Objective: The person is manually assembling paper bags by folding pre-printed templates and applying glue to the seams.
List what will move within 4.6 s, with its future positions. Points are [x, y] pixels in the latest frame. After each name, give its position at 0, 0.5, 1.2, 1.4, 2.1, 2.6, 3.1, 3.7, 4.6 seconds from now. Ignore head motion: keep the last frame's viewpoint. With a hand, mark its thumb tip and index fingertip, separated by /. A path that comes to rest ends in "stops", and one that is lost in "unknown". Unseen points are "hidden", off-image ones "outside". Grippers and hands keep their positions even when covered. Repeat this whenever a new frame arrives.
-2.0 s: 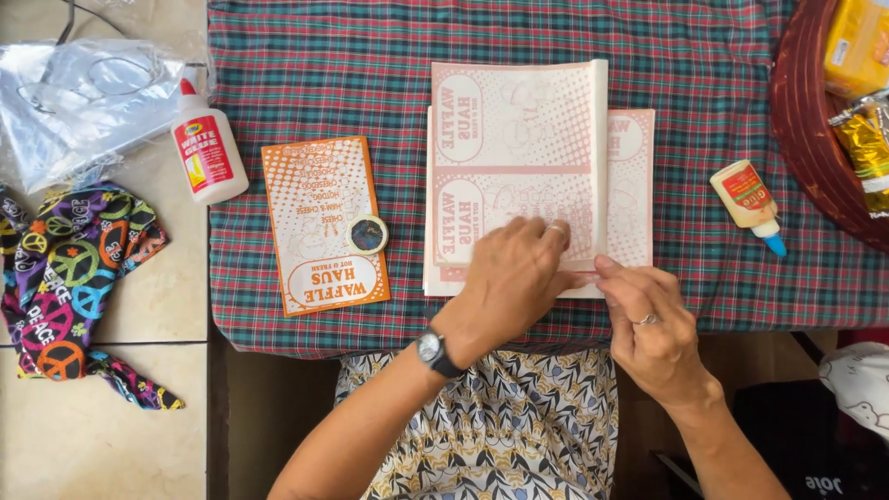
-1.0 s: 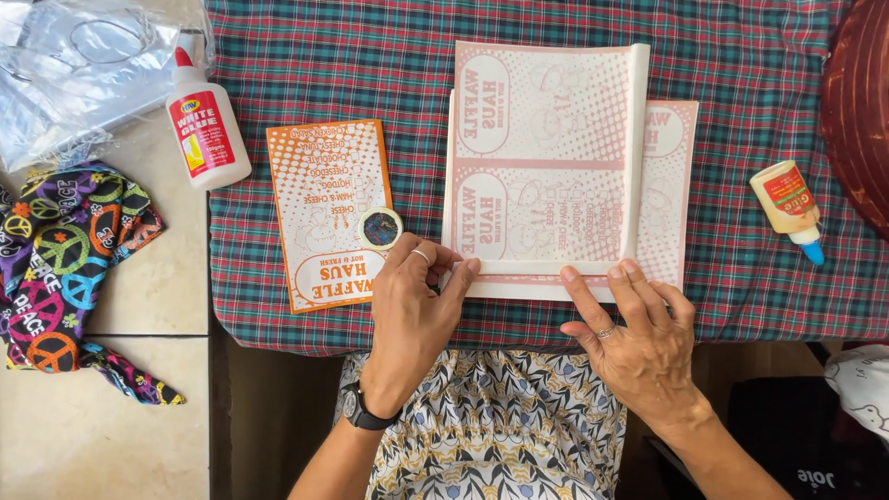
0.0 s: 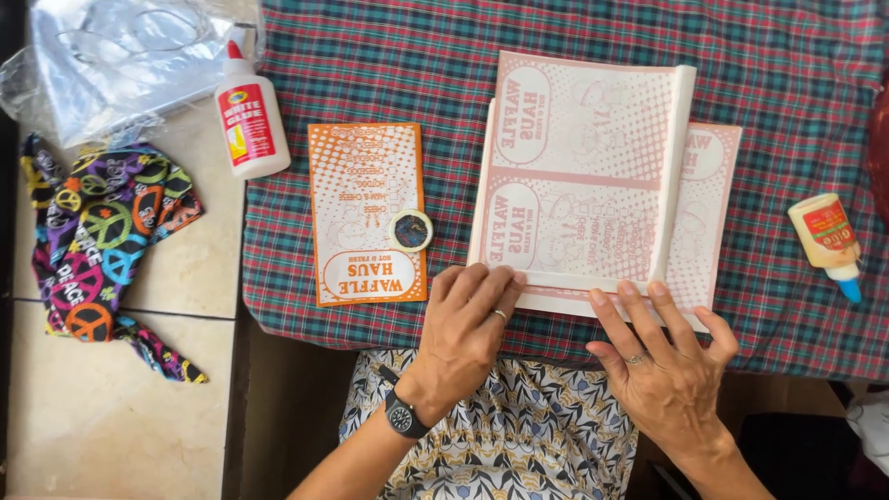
printed Waffle Haus paper bag sheet: [583, 174] [590, 178] [596, 179] [594, 188] [597, 181] [596, 190] [592, 189] [596, 186] [575, 208]
small round jar with black top: [410, 231] [415, 232] [442, 265] [540, 292] [441, 273] [458, 285] [551, 297] [666, 311] [671, 301]
left hand: [505, 297]/[520, 272] [439, 248]/[433, 221] [453, 287]/[485, 259] [523, 309]/[560, 276] [482, 289]/[493, 261] [484, 294]/[495, 265] [518, 301]/[524, 262] [599, 335]/[585, 295] [599, 355]/[622, 335]
right hand: [586, 337]/[596, 292] [580, 341]/[593, 296] [593, 343]/[602, 300] [597, 345]/[603, 303] [653, 350]/[695, 298] [646, 350]/[686, 294] [642, 344]/[664, 288] [637, 315]/[656, 304] [634, 299]/[666, 280]

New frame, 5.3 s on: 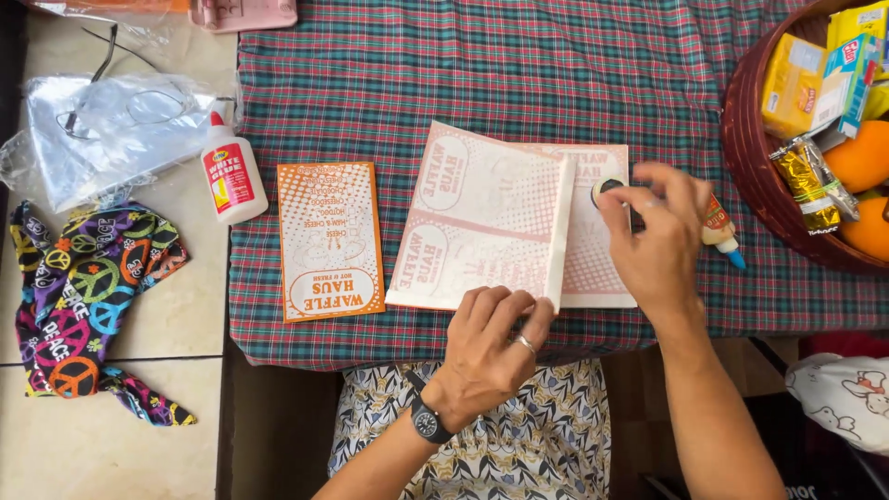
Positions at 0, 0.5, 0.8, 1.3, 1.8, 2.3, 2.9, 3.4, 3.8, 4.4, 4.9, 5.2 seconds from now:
printed Waffle Haus paper bag sheet: [479, 222] [511, 298] [521, 308] [523, 310] [515, 312] [516, 323] [533, 303] [539, 205] [529, 218] [528, 219] [527, 218] [520, 213]
small round jar with black top: [611, 196] [625, 197] [625, 197] [625, 197] [625, 197] [625, 197] [625, 197] [625, 197] [625, 197] [625, 197] [617, 194] [551, 252]
left hand: [521, 314]/[549, 303] [556, 279]/[557, 244] [557, 270]/[558, 233] [552, 263]/[547, 246] [532, 249]/[524, 238] [536, 277]/[527, 262] [548, 265]/[538, 262] [510, 278]/[522, 274] [493, 301]/[504, 298] [502, 292]/[506, 293] [495, 280]/[506, 264] [492, 278]/[503, 262]
right hand: [603, 199]/[615, 201] [578, 280]/[575, 254] [586, 291]/[571, 270] [594, 310]/[586, 279] [585, 342]/[595, 337] [605, 335]/[608, 329] [601, 311]/[624, 281] [590, 284]/[579, 286] [569, 288]/[559, 291] [568, 289]/[559, 294] [604, 224]/[613, 209] [549, 268]/[552, 250]

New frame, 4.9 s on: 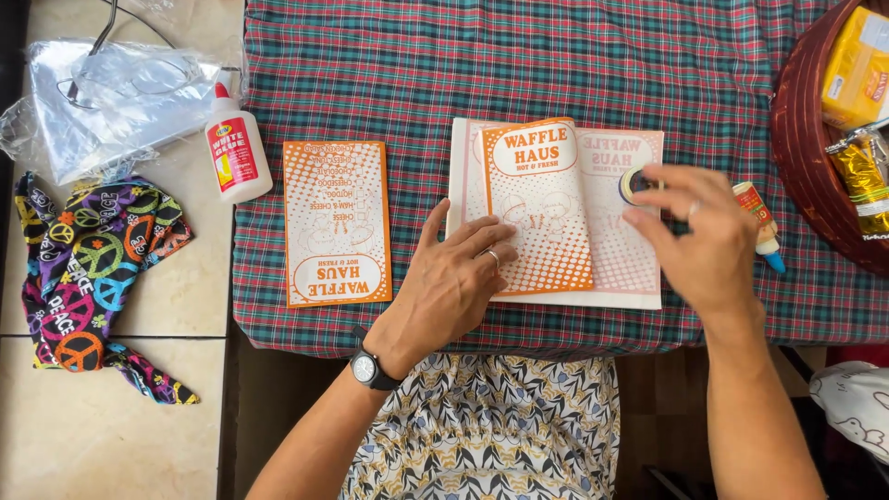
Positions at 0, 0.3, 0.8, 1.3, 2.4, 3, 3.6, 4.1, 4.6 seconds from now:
printed Waffle Haus paper bag sheet: [538, 208] [530, 202] [533, 206] [529, 203] [531, 211] [536, 208] [533, 206] [521, 222] [396, 267]
small round jar with black top: [638, 186] [560, 248] [560, 278] [573, 247] [581, 266] [575, 278] [568, 153] [607, 283] [724, 246]
left hand: [500, 274]/[513, 257] [496, 271]/[509, 255] [502, 274]/[511, 255] [496, 271]/[528, 261] [501, 282]/[511, 211] [505, 277]/[521, 278] [503, 278]/[522, 272] [509, 338]/[499, 262] [347, 248]/[337, 220]
right hand: [622, 218]/[632, 202] [558, 265]/[562, 245] [555, 289]/[556, 264] [561, 265]/[571, 231] [563, 275]/[576, 252] [576, 289]/[580, 261] [558, 166]/[562, 143] [604, 287]/[610, 264] [718, 251]/[722, 234]

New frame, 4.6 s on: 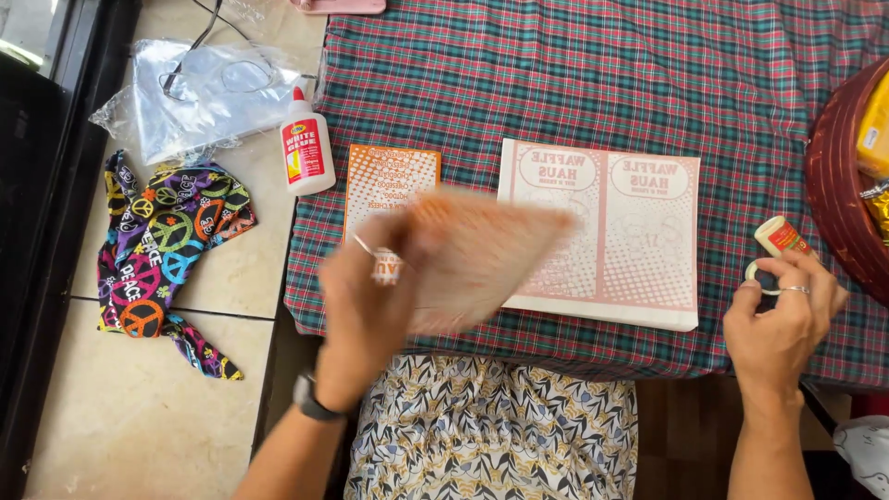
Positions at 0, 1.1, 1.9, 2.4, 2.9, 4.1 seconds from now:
printed Waffle Haus paper bag sheet: [472, 260] [404, 216] [414, 215] [417, 215] stops
left hand: [426, 239]/[421, 213] [374, 172]/[353, 158] [412, 192]/[396, 144] [435, 208]/[390, 155] [516, 322]/[495, 242] [534, 307]/[526, 273]
right hand: [757, 283]/[762, 266] [626, 254]/[625, 244] [421, 289]/[430, 234] [434, 288]/[437, 234] [663, 346]/[708, 288] [665, 333]/[696, 312]

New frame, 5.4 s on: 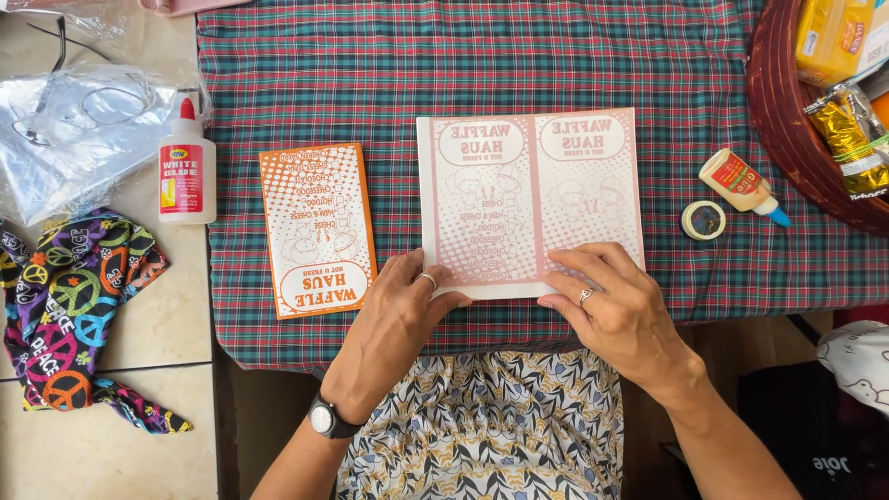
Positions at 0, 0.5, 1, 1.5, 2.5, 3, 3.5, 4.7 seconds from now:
left hand: [461, 292]/[445, 277] [465, 293]/[448, 279] [464, 295]/[454, 295] [453, 303]/[442, 295] [453, 281]/[438, 295] [450, 280]/[433, 294] [447, 279]/[426, 295] [470, 310]/[479, 282]
right hand: [545, 290]/[544, 281] [541, 288]/[543, 283] [527, 298]/[533, 288] [534, 294]/[539, 291] [541, 274]/[540, 277] [541, 274]/[541, 278] [530, 274]/[529, 275] [530, 274]/[537, 272]

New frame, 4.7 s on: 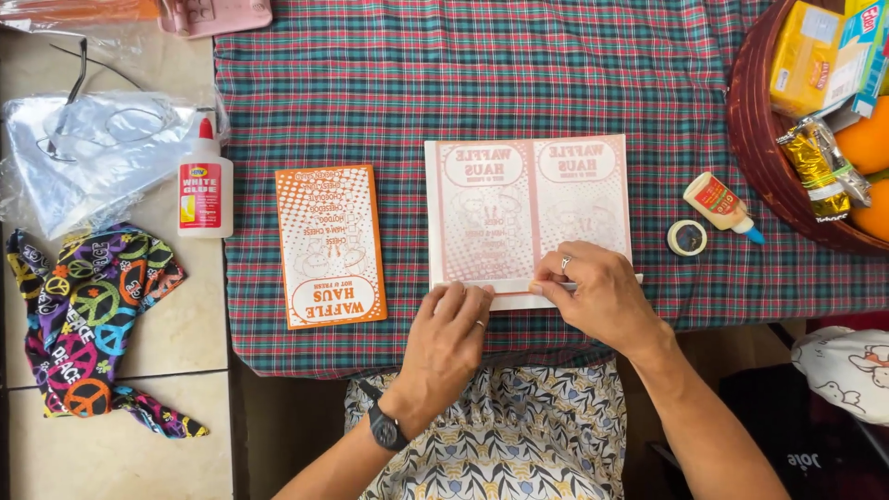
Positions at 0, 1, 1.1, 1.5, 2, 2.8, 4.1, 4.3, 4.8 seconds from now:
small round jar with black top: [686, 237] [686, 237] [686, 237] [686, 237] [686, 237] [620, 283] [504, 295] [493, 295] [466, 296]
left hand: [479, 318]/[488, 291] [536, 357]/[543, 285] [535, 358]/[542, 286] [537, 355]/[543, 286] [536, 354]/[541, 284] [534, 358]/[538, 285] [533, 330]/[516, 287] [515, 317]/[512, 294] [467, 310]/[474, 286]
right hand: [536, 284]/[542, 282] [573, 291]/[590, 285] [589, 293]/[603, 285] [601, 289]/[610, 278] [655, 269]/[657, 254] [597, 301]/[607, 287] [533, 304]/[529, 291] [542, 298]/[534, 292] [545, 298]/[537, 293]

